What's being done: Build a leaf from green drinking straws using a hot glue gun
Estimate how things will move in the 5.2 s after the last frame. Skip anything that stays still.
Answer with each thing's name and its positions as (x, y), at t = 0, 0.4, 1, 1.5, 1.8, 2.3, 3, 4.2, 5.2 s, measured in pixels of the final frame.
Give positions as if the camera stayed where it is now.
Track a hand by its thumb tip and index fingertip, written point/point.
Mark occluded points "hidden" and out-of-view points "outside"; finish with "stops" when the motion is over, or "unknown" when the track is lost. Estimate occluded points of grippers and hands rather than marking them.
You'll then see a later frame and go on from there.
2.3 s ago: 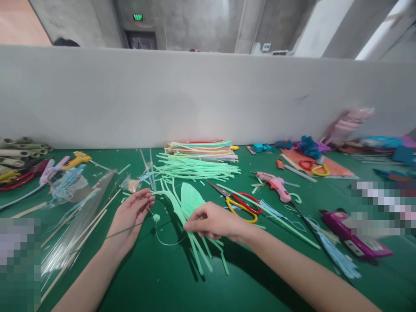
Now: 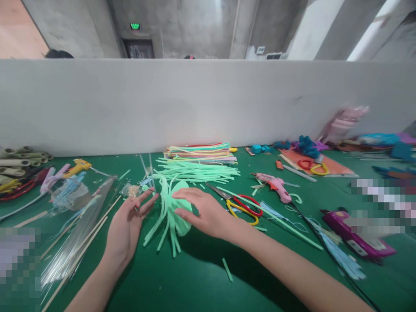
green pipe-cleaner leaf on a wire stem: (178, 208) (172, 234) (171, 255) (175, 253) (175, 256) (167, 209) (160, 211) (147, 206) (149, 208)
left hand: (141, 196)/(141, 209) (134, 192)/(138, 199) (150, 198)/(155, 203) (158, 199)/(163, 202) (159, 199)/(164, 202) (130, 191)/(134, 183) (159, 204)/(159, 199) (145, 197)/(147, 194) (147, 199)/(141, 190)
right hand: (176, 212)/(171, 197) (195, 183)/(203, 156) (190, 223)/(193, 229) (184, 218)/(178, 211) (175, 232)/(172, 238) (181, 192)/(177, 198) (175, 196)/(177, 197) (172, 210)/(161, 212) (169, 205)/(167, 225)

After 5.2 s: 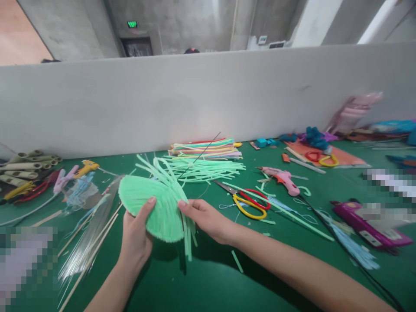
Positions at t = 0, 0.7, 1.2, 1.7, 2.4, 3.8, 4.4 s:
green pipe-cleaner leaf on a wire stem: (158, 205) (162, 204) (154, 203) (151, 202) (155, 198) (180, 231) (182, 230)
left hand: (155, 196)/(148, 187) (161, 196)/(152, 185) (155, 195)/(143, 184) (151, 196)/(141, 186) (110, 191)/(144, 181) (184, 216)/(178, 200) (186, 214)/(179, 200)
right hand: (178, 200)/(176, 220) (179, 200)/(176, 211) (178, 210)/(170, 220) (172, 225)/(177, 237) (183, 215)/(185, 230) (195, 218)/(202, 217) (195, 214)/(207, 215)

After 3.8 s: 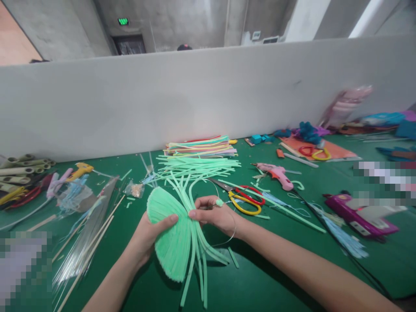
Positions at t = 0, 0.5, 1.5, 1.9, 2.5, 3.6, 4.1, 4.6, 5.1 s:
green pipe-cleaner leaf on a wire stem: (174, 230) (177, 229) (178, 230) (175, 243) (171, 269) (172, 263) stops

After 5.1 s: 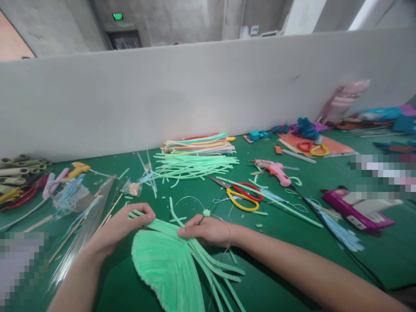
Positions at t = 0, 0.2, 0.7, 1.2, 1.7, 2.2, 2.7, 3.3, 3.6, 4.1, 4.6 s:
green pipe-cleaner leaf on a wire stem: (170, 263) (170, 260) (172, 256) (177, 255) (177, 256) (178, 255) (177, 254) (168, 236) (166, 219) (150, 218) (140, 220)
left hand: (156, 216)/(150, 221) (153, 220)/(152, 222) (153, 218)/(155, 217) (158, 216)/(159, 216) (160, 217)/(162, 214) (160, 216)/(162, 208) (160, 214)/(159, 211) (150, 208)/(141, 207) (146, 201)/(137, 200) (132, 192)/(124, 192) (122, 190)/(114, 189)
right hand: (177, 232)/(196, 238) (177, 232)/(193, 239) (178, 223)/(170, 222) (181, 219)/(176, 210) (181, 230)/(171, 216) (180, 229)/(175, 220) (182, 227)/(175, 216) (188, 198)/(179, 210) (199, 182)/(186, 201) (179, 217)/(186, 235) (178, 223)/(167, 225)

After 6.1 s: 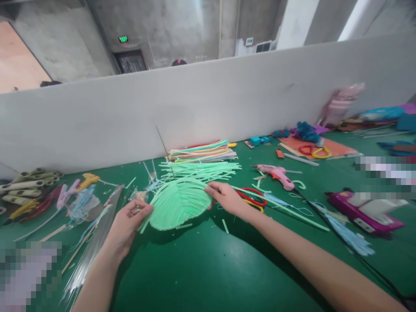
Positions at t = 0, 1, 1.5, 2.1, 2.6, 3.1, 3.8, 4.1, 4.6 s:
green pipe-cleaner leaf on a wire stem: (179, 204) (188, 244) (191, 247) (191, 253) (191, 254) (188, 252) (191, 257) (191, 257) (190, 252)
left hand: (153, 205)/(146, 209) (163, 246)/(156, 246) (197, 260)/(186, 224) (204, 277)/(187, 224) (205, 273)/(188, 226) (199, 262)/(190, 220) (186, 237)/(185, 223) (183, 230)/(186, 229) (200, 261)/(188, 226)
right hand: (203, 188)/(208, 196) (213, 226)/(225, 238) (210, 236)/(210, 222) (189, 277)/(190, 225) (190, 270)/(188, 226) (189, 234)/(186, 220) (189, 231)/(187, 225) (190, 229)/(190, 229) (187, 245)/(190, 225)

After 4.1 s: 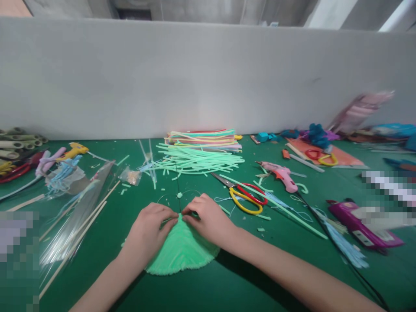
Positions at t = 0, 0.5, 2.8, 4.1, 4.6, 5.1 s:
green pipe-cleaner leaf on a wire stem: (181, 245) (181, 241) (196, 223) (179, 233) stops
single green pipe cleaner: hidden hidden hidden (232, 198) (211, 199) (187, 198)
left hand: (176, 217)/(179, 216) (190, 251)/(182, 215) (192, 221)/(196, 204) (166, 199)/(169, 197) (166, 203)/(170, 201) (154, 193)/(154, 199)
right hand: (183, 217)/(183, 216) (178, 234)/(184, 213) (202, 200)/(194, 195) (215, 195)/(213, 203) (197, 204)/(196, 207) (218, 201)/(212, 198)

